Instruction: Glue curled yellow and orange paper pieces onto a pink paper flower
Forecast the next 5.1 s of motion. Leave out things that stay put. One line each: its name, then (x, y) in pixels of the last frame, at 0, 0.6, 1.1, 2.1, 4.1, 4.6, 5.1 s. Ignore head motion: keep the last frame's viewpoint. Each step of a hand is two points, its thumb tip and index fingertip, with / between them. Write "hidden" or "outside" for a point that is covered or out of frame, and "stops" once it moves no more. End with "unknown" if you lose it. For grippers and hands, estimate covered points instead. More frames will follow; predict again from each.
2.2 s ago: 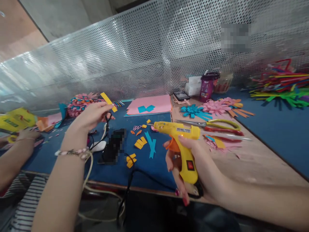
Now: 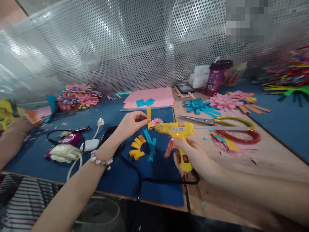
yellow hot glue gun: (179, 131) (178, 133) (178, 133) (177, 133) outside (93, 80) (101, 111)
yellow paper strip: (149, 118) (150, 118) (150, 118) (148, 119) hidden (55, 84) (128, 102)
right hand: (171, 137)/(170, 150) (169, 139)/(175, 153) (169, 139)/(174, 152) (169, 140)/(173, 153) outside/(58, 20) unknown

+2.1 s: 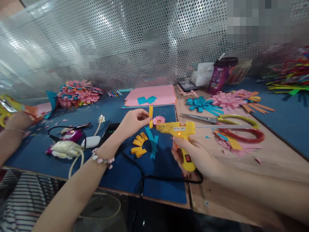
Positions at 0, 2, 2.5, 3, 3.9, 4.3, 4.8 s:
yellow hot glue gun: (181, 131) outside (94, 75) (102, 108) stops
yellow paper strip: (151, 117) hidden (55, 78) (130, 99) (188, 131) (200, 150) (203, 152)
right hand: (172, 137)/(176, 150) outside/(57, 9) unknown

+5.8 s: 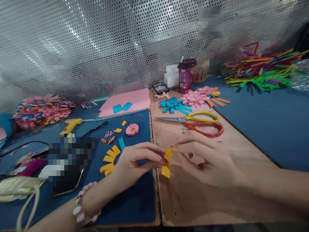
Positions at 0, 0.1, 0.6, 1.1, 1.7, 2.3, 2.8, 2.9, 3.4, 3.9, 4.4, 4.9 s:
left hand: (161, 163)/(165, 165) (161, 164)/(166, 166) (160, 164)/(166, 166) (162, 164)/(166, 165) (161, 164)/(165, 164) (160, 164)/(164, 163) (161, 165)/(164, 158) (161, 165)/(166, 158) (161, 166)/(168, 163) stops
right hand: (180, 153)/(175, 156) (181, 156)/(175, 159) (180, 167)/(174, 164) (183, 170)/(172, 167) (182, 170)/(171, 166) (179, 169)/(170, 164) (177, 170)/(174, 167) (177, 170)/(174, 167) (177, 171)/(174, 167) (177, 168)/(175, 168) (179, 167)/(176, 170) (180, 169)/(176, 172)

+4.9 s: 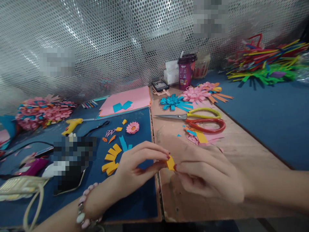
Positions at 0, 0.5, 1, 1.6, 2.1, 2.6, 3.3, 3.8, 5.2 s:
yellow paper strip: (171, 164) (171, 166) (171, 167) (170, 166) (172, 169) (172, 170) (172, 170) (172, 170) hidden
left hand: (162, 165)/(170, 160) (163, 167)/(171, 159) (163, 167)/(172, 162) (164, 167)/(171, 162) (166, 171)/(174, 166) stops
right hand: (181, 166)/(177, 169) (181, 170)/(176, 172) (182, 170)/(176, 173) (177, 168)/(174, 167) (177, 174)/(173, 173) (178, 178)/(173, 174) (178, 180)/(173, 175) (178, 181)/(173, 176) (179, 192)/(175, 165)

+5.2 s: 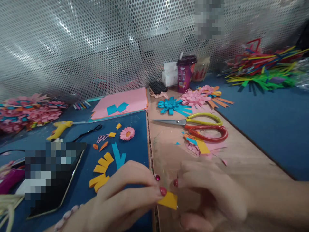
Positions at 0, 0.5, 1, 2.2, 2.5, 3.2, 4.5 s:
yellow paper strip: hidden hidden (170, 199) (170, 210) (171, 212) (158, 168) (162, 172)
right hand: (181, 228)/(175, 189) (181, 210)/(174, 187) (176, 214)/(177, 188) (193, 212)/(181, 213) (187, 215)/(183, 216) (185, 181)/(167, 157) (175, 174)/(173, 175)

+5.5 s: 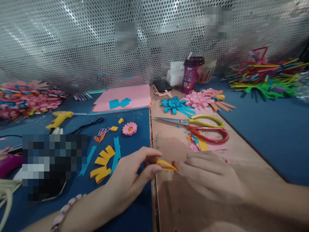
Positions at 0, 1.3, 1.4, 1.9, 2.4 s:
left hand: (160, 166)/(162, 161) (162, 168)/(159, 182) (162, 168)/(159, 182) (161, 168)/(161, 184) (164, 169)/(162, 184)
right hand: (186, 170)/(175, 169) (188, 174)/(173, 171) stops

